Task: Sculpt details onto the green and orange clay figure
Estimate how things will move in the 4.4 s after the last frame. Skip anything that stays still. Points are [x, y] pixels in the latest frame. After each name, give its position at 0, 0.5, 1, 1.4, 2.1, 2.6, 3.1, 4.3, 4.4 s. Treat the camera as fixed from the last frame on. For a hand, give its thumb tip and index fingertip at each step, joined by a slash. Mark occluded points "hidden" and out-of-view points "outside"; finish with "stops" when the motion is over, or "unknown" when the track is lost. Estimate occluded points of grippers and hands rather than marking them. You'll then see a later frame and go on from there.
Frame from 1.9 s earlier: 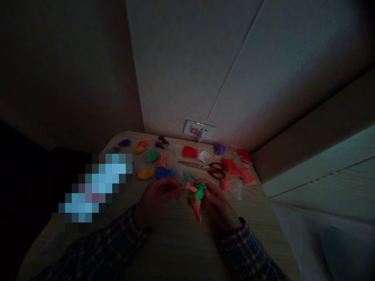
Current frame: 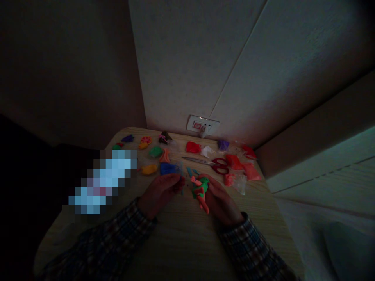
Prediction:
green and orange clay figure body: [199, 193] [200, 192] [200, 191] [203, 191] [185, 195] [185, 195] [188, 198] [191, 206] [191, 206]
left hand: [182, 176]/[180, 179] [181, 177]/[179, 179] [180, 175]/[179, 176] [174, 188]/[180, 165] [179, 179]/[180, 171] [181, 181]/[179, 177] [189, 202]/[187, 193] [175, 186]/[175, 174] [177, 184]/[173, 177]

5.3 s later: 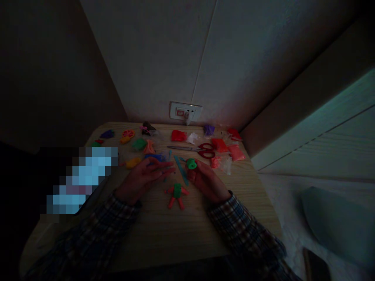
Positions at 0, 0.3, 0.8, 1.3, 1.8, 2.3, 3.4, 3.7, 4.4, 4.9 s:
green clay head: [191, 164] [191, 164] [191, 164] [193, 163] [180, 173] [179, 174] [192, 165] [190, 167] [187, 171] [187, 171]
left hand: [164, 173]/[159, 165] [170, 172]/[162, 166] [165, 163]/[163, 171] [171, 174]/[168, 171] [178, 179]/[172, 179] [178, 179]/[171, 178] [164, 164]/[161, 167] [165, 166]/[164, 165] [151, 158]/[151, 158] [154, 160]/[154, 160]
right hand: [196, 163]/[192, 165] [196, 163]/[193, 165] [197, 162]/[193, 165] [198, 163]/[191, 160] [183, 174]/[180, 170] [181, 176]/[180, 172] [192, 169]/[190, 164] [190, 171]/[188, 166] [189, 177]/[185, 167] [200, 166]/[196, 163]

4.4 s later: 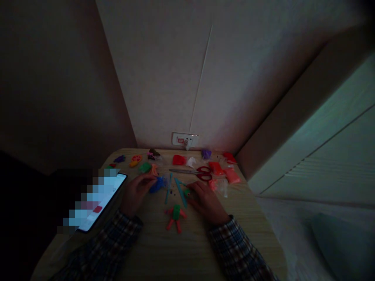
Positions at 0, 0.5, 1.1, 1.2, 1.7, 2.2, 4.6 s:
plastic bag of blue clay: [158, 184] [160, 183] [160, 182] [160, 183] [165, 187] [164, 186] hidden
teal plastic sculpting tool: [185, 184] [188, 186] [190, 182] [187, 184] [182, 187] [179, 190] [196, 133]
left hand: [156, 180]/[155, 180] [158, 182]/[158, 182] [158, 188]/[161, 190] [160, 189]/[162, 190] [165, 195]/[168, 197] [161, 192]/[164, 196] unknown
right hand: [189, 199]/[186, 189] [199, 188]/[196, 185] [199, 185]/[195, 187] [197, 185]/[193, 187] [192, 190]/[184, 188] [187, 190]/[182, 194] [209, 132]/[202, 137]

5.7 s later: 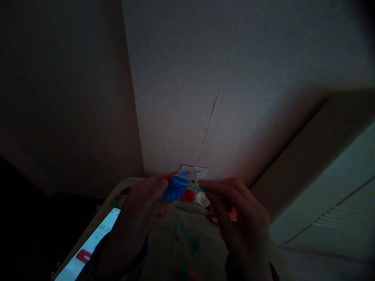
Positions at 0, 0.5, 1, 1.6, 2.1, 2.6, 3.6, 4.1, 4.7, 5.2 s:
plastic bag of blue clay: [176, 187] [180, 190] [171, 185] [178, 200] [180, 200] [173, 214] [166, 207] [173, 195] [176, 187] [178, 188]
teal plastic sculpting tool: [195, 187] [196, 193] [212, 197] [210, 202] [203, 206] [203, 215] [185, 214] [203, 199] [196, 187] [189, 190]
left hand: [169, 179]/[178, 178] [176, 187]/[176, 182] [173, 183]/[165, 182] [171, 197]/[166, 199] [177, 199]/[173, 201] [170, 204]/[163, 206] [159, 202]/[156, 200] [173, 189]/[161, 193] [174, 175]/[175, 178] [179, 182]/[176, 183]
right hand: [209, 193]/[198, 190] [218, 207]/[206, 195] [243, 223]/[221, 206] [248, 218]/[224, 205] [230, 215]/[213, 208] [209, 206]/[205, 218] [192, 213]/[196, 232] [209, 199]/[205, 209] [206, 189]/[197, 188] [204, 196]/[193, 198]

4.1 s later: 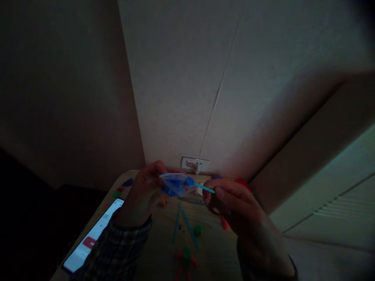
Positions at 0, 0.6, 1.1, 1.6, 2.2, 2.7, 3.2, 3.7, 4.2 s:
plastic bag of blue clay: [174, 184] [177, 177] [180, 178] [175, 176] [174, 179] [173, 185] [164, 184] [161, 182] [173, 186]
teal plastic sculpting tool: [205, 188] [198, 177] [191, 180] [218, 182] [204, 187] [196, 193] [180, 194] [175, 191] [222, 173]
left hand: [174, 178]/[162, 183] [175, 165]/[176, 168] [180, 172]/[178, 173] [175, 171]/[168, 172] [170, 165]/[167, 169] [169, 164]/[165, 168] [155, 160]/[154, 163] [148, 158]/[148, 165] [175, 173]/[172, 174]
right hand: [212, 188]/[207, 199] [208, 179]/[199, 178] [206, 185]/[195, 187] [234, 189]/[220, 187] [221, 189]/[208, 194] [206, 191]/[197, 201] [184, 191]/[182, 204] [180, 192]/[179, 207] [228, 178]/[222, 184]

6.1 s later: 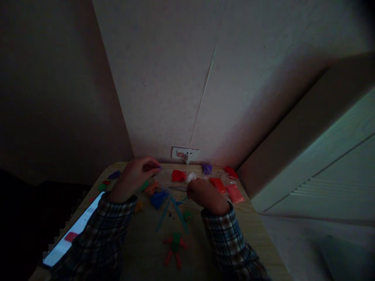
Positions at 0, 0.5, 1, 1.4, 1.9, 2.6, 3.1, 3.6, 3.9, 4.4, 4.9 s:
teal plastic sculpting tool: [182, 201] [184, 180] [184, 172] [185, 174] [187, 199] [190, 202] stops
small blue clay piece: hidden [166, 175] [170, 173] [159, 166] [155, 159] [179, 173] [184, 184] [184, 186] [181, 184] [187, 180] [188, 184]
left hand: [161, 170]/[160, 169] [166, 176]/[170, 173] [171, 178]/[176, 169] [162, 162]/[164, 164] [157, 159]/[158, 156] [180, 172]/[182, 173] [189, 191]/[184, 173] [186, 191]/[184, 173] [182, 188]/[183, 169] [187, 178]/[189, 169] [194, 187]/[200, 185]
right hand: [192, 190]/[189, 196] [194, 178]/[191, 185] [193, 173]/[189, 178] [195, 175]/[192, 183] [196, 190]/[193, 194] [190, 177]/[182, 169] [184, 190]/[176, 185] [183, 190]/[174, 185] [177, 195]/[174, 178] [181, 186]/[178, 174] [185, 193]/[174, 179]

